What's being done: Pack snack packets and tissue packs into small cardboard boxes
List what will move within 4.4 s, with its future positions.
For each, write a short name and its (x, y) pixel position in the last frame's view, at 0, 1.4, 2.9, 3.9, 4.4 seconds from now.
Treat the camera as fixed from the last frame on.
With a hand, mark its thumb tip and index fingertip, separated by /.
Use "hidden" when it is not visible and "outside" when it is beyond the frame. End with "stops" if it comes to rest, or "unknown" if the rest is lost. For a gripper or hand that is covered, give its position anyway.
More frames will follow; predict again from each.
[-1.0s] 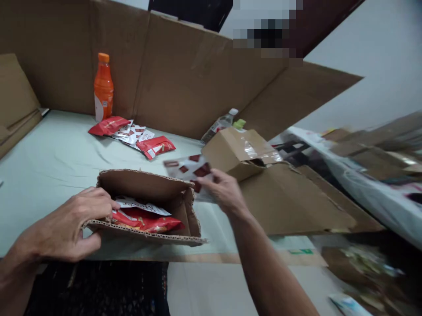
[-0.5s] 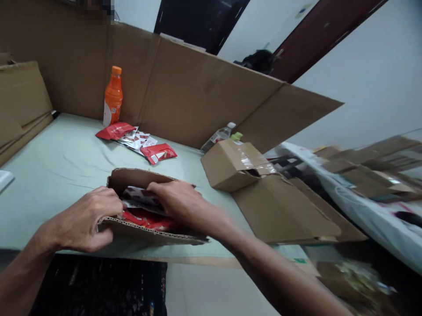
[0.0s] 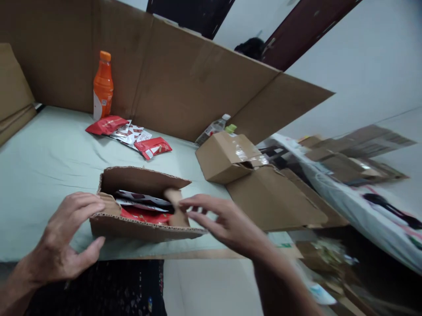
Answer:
small taped cardboard box: (145, 206) (218, 208) (254, 199) stops
small cardboard box with notched flaps: (11, 86) hidden hidden (121, 183) (115, 191)
left hand: (95, 226)/(101, 204) (115, 204)/(119, 187) unknown
right hand: (191, 208)/(181, 209) (235, 223)/(237, 198) (141, 203)/(139, 191) (161, 153)/(156, 154) (151, 155)/(153, 149)

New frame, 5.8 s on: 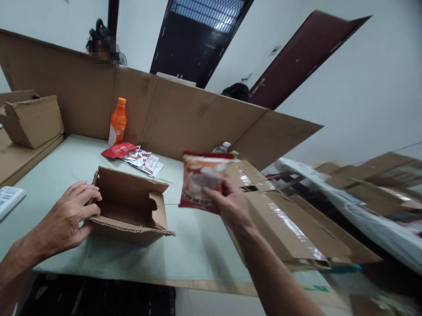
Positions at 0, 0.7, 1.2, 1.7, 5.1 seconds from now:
small cardboard box with notched flaps: (129, 207) (132, 212) (137, 217) (135, 218) (136, 226)
red snack packet with printed picture: (204, 182) (116, 215) (125, 217) stops
white packet with red diamonds: (140, 159) (140, 159) (140, 159) hidden (121, 215)
left hand: (88, 215)/(96, 220) (89, 222)/(97, 224) (96, 228)/(97, 227) (87, 229)/(99, 224) (107, 262)/(122, 241)
right hand: (198, 189)/(203, 185) (130, 219)/(128, 217) (153, 155)/(152, 160) unknown

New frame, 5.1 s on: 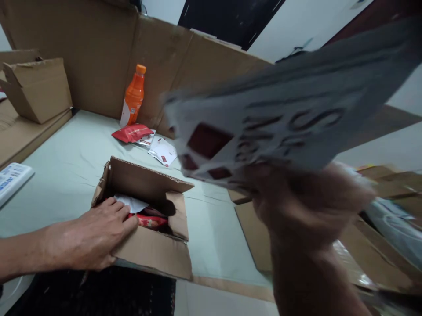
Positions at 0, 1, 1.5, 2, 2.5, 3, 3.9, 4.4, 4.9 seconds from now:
small cardboard box with notched flaps: (145, 215) (144, 205) (135, 208) (163, 202) (232, 168) (231, 171) stops
small cardboard box with torn flaps: (38, 88) (38, 88) (38, 88) (38, 88) (38, 88) (39, 90) (149, 199) (151, 198) (145, 189)
white packet with red diamonds and lettering: (284, 123) (144, 199) hidden hidden hidden hidden hidden hidden hidden
left hand: (114, 253)/(131, 233) (98, 219)/(108, 192) (106, 194)/(115, 182) (114, 188)/(120, 168) (126, 201)/(131, 191) (38, 94)/(25, 77) (110, 205)/(116, 212) (107, 206)/(119, 207) (108, 200)/(116, 204)
right hand: (235, 175)/(231, 178) (166, 173)/(162, 171) (158, 235)/(152, 205) (184, 224)/(177, 199) (236, 164)/(241, 163) (166, 199)/(165, 190) (190, 189)/(176, 178) (150, 149)/(146, 140) (150, 137)/(146, 136)

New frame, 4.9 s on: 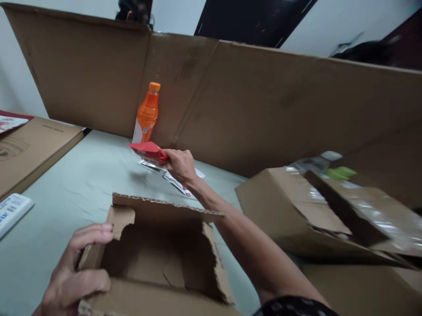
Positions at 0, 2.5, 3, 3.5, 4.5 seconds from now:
small cardboard box with torn flaps: (158, 259) (175, 283) (171, 269) (168, 276) (168, 268)
red snack pouch: (149, 152) (168, 281) stops
white packet with small red marks: (181, 182) hidden (349, 158) (152, 241) (158, 251)
white packet with red diamond pattern: (152, 165) (152, 165) (152, 165) (152, 165) (164, 167)
left hand: (97, 284)/(111, 291) (101, 313)/outside (117, 299)/(122, 312) (111, 297)/(119, 305) (120, 292)/(119, 303)

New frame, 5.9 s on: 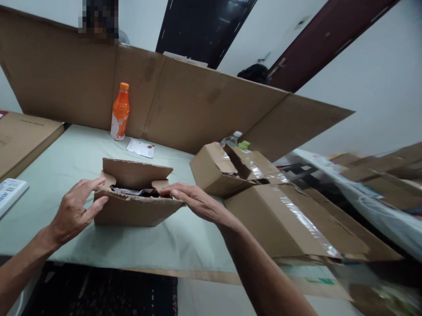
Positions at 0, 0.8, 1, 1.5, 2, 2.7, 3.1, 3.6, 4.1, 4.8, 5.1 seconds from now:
small cardboard box with torn flaps: (135, 195) (127, 194) (171, 208) (241, 208) (239, 218) stops
left hand: (102, 197)/(107, 182) (110, 182)/(114, 176) (152, 193)/(152, 175) (165, 236)/(175, 218) (145, 258)/(149, 237) (112, 268)/(114, 251) (110, 274)/(113, 253) (104, 315)/(113, 283) (93, 281)/(95, 262) (93, 283)/(95, 265) (94, 281)/(97, 261)
right hand: (172, 191)/(162, 199) (152, 209)/(142, 180) (193, 233)/(192, 202) (245, 216)/(278, 207) (192, 271)/(190, 253) (188, 278)/(187, 258) (185, 278)/(186, 258) (184, 269)/(185, 252) (183, 269)/(185, 251) (179, 271)/(183, 252) (182, 273)/(184, 253)

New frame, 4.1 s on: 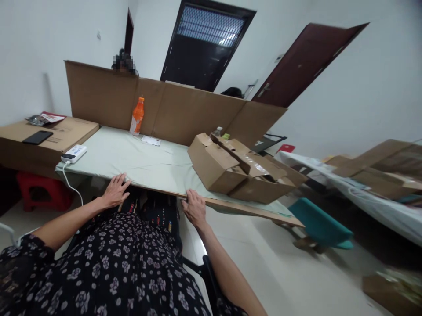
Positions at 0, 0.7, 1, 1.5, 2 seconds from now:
small cardboard box with torn flaps: (218, 168) (218, 168) (218, 168) (220, 164) (199, 162)
left hand: (129, 193)/(130, 183) (130, 193)/(130, 184) (129, 194)/(131, 184) (137, 173)/(139, 162) (147, 158)/(144, 150)
right hand: (183, 200)/(185, 191) (181, 201)/(184, 191) (183, 201)/(184, 192) (230, 161)/(249, 156) (210, 147)/(208, 146)

